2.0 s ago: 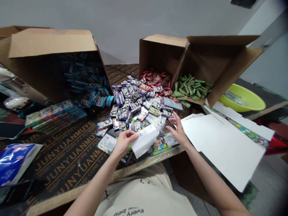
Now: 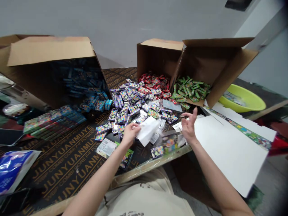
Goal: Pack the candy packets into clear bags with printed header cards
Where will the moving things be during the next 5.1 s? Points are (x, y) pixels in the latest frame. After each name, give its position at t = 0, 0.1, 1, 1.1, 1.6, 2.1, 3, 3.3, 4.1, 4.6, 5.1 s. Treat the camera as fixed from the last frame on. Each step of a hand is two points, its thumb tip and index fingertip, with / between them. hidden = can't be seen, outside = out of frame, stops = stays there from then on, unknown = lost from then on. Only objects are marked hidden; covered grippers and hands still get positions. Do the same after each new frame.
filled candy bag with header card: (113, 153) (113, 153) (113, 157) (112, 156) (108, 162) (103, 167) (91, 146) (107, 150) (102, 165) (97, 169) (95, 170)
stack of clear bags with white tops: (148, 130) (158, 137) (147, 138) stops
stack of printed header cards: (173, 143) (176, 143) (156, 150) stops
left hand: (143, 129)/(140, 128) (151, 133)/(149, 132) (110, 151)/(103, 146) (107, 149)/(103, 145) (113, 148)/(115, 145) (111, 150)/(113, 149) (76, 145)/(76, 141) (102, 162)/(100, 149) (114, 145)/(114, 140) (113, 145)/(115, 143) (111, 147)/(111, 146)
right hand: (181, 120)/(193, 110) (178, 119)/(189, 109) (126, 166)/(124, 150) (127, 167)/(126, 151) (120, 134)/(130, 108) (108, 144)/(112, 118) (130, 131)/(135, 121) (127, 136)/(139, 118) (122, 137)/(125, 120) (120, 138)/(122, 121) (108, 141)/(114, 143)

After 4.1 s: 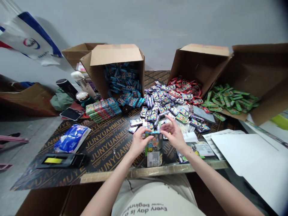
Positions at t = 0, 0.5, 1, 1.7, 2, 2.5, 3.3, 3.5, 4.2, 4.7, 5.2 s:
filled candy bag with header card: (154, 149) (154, 151) (153, 151) (152, 151) (151, 153) (104, 132) (110, 123) stops
left hand: (153, 137)/(152, 133) (153, 137)/(155, 135) (151, 138)/(150, 137) (154, 135)/(150, 136) (147, 155)/(158, 143) (117, 132)/(113, 120) (117, 125)/(116, 119) (124, 123)/(121, 117) (136, 134)/(136, 129) (140, 136)/(139, 129) (140, 138)/(140, 132)
right hand: (162, 131)/(165, 117) (161, 132)/(164, 117) (154, 132)/(156, 135) (152, 131)/(154, 131) (154, 135)/(156, 129) (175, 130)/(177, 125) (175, 124)/(176, 123) (178, 120)/(178, 121) (182, 116)/(181, 117) (170, 125)/(177, 116) unknown

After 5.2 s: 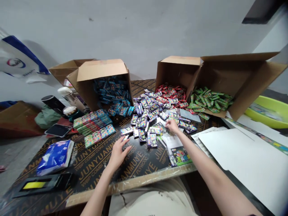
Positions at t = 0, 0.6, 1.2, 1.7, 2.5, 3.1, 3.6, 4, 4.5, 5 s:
printed header card: hidden hidden (142, 138) (140, 153) (133, 160) (137, 147) (142, 155) (142, 157) stops
clear plastic bag: hidden hidden (143, 151) (140, 156) (134, 156) (138, 153) (142, 154) stops
left hand: (130, 146)/(130, 140) (132, 148)/(131, 142) (130, 136)/(146, 133) (139, 151)/(147, 148) (134, 150)/(139, 149) (137, 149)/(138, 146) (138, 141)/(144, 140) (141, 149)/(141, 146) (138, 147)/(140, 148) (139, 153)/(141, 152)

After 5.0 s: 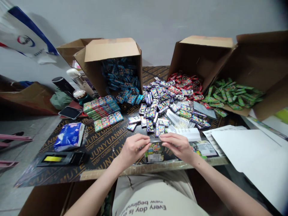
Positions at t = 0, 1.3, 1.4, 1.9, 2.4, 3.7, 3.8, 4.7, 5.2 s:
printed header card: (154, 151) (123, 150) (123, 150) (125, 150) (134, 145) (135, 150) stops
clear plastic bag: (154, 148) (123, 150) (123, 150) (125, 150) (134, 145) (136, 149) stops
purple candy packet: hidden (161, 148) (157, 138) (161, 133) (158, 139) (160, 130) (161, 130) hidden hidden
blue candy packet: hidden hidden hidden hidden hidden (138, 96) (138, 96) (144, 129) (153, 139)
left hand: (149, 145)/(152, 144) (156, 148)/(157, 150) (155, 143)/(154, 144) (145, 159)/(146, 140) (142, 153)/(143, 132) (141, 99)/(140, 96) (141, 99)/(140, 98) (141, 130)/(139, 131) (150, 141)/(154, 144)
right hand: (165, 144)/(160, 141) (169, 145)/(153, 131) (164, 137)/(159, 125) (160, 141)/(165, 125) (160, 147)/(161, 130) (158, 139)/(158, 130) (160, 137)/(160, 129) (150, 128)/(151, 120) (155, 136)/(152, 127)

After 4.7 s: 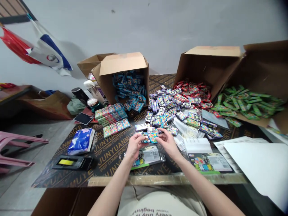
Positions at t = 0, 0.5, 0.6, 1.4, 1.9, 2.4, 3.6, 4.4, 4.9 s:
printed header card: (145, 157) (145, 157) (145, 157) (145, 157) (143, 155) (143, 156) (139, 154) (135, 157) (138, 155)
clear plastic bag: (146, 157) (146, 157) (146, 157) (146, 157) (142, 155) (142, 156) (138, 154) (134, 157) (137, 155)
purple candy packet: hidden hidden hidden hidden hidden hidden (157, 134) (154, 148) (160, 148)
blue candy packet: (150, 137) (160, 148) (157, 150) (157, 159) (165, 151) (163, 155) hidden hidden hidden
left hand: (147, 138)/(145, 139) (157, 150)/(161, 153) (155, 148)/(160, 152) (157, 151)/(155, 150) (148, 165)/(150, 143) (148, 167)/(147, 141) (146, 163)/(142, 139) (157, 151)/(157, 148) (144, 163)/(145, 141)
right hand: (157, 137)/(158, 128) (161, 145)/(159, 136) (160, 146)/(158, 139) (160, 170)/(155, 146) (167, 160)/(165, 142) (166, 167)/(161, 146) (156, 147)/(156, 135) (161, 157)/(159, 137) (161, 158)/(160, 140)

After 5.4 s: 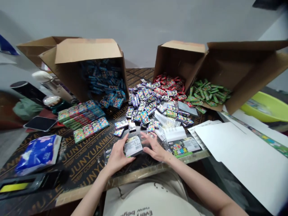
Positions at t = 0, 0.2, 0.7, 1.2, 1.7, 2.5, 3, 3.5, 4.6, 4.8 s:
printed header card: (126, 149) (128, 149) (131, 154) (130, 154) (129, 157) (129, 154) (128, 151) (130, 150) (124, 157) (124, 157)
clear plastic bag: (125, 149) (127, 149) (131, 154) (130, 154) (129, 157) (128, 155) (127, 151) (129, 150) (123, 157) (123, 157)
red candy packet: hidden hidden (169, 94) (159, 92) (141, 138) (149, 147) (151, 143) (146, 142) hidden hidden
left hand: (132, 156)/(128, 134) (135, 155)/(131, 135) (138, 160)/(136, 142) (139, 161)/(137, 142) (141, 140)/(141, 142) (134, 162)/(133, 138) (134, 159)/(129, 135) (135, 159)/(130, 134) (141, 140)/(146, 140) (138, 139)/(145, 138)
right hand: (143, 147)/(143, 131) (158, 123)/(159, 115) (165, 97)/(169, 90) (160, 98)/(159, 90) (151, 145)/(144, 128) (153, 156)/(147, 137) (155, 152)/(150, 133) (150, 154)/(150, 130) (147, 143)/(144, 132) (145, 146)/(148, 129)

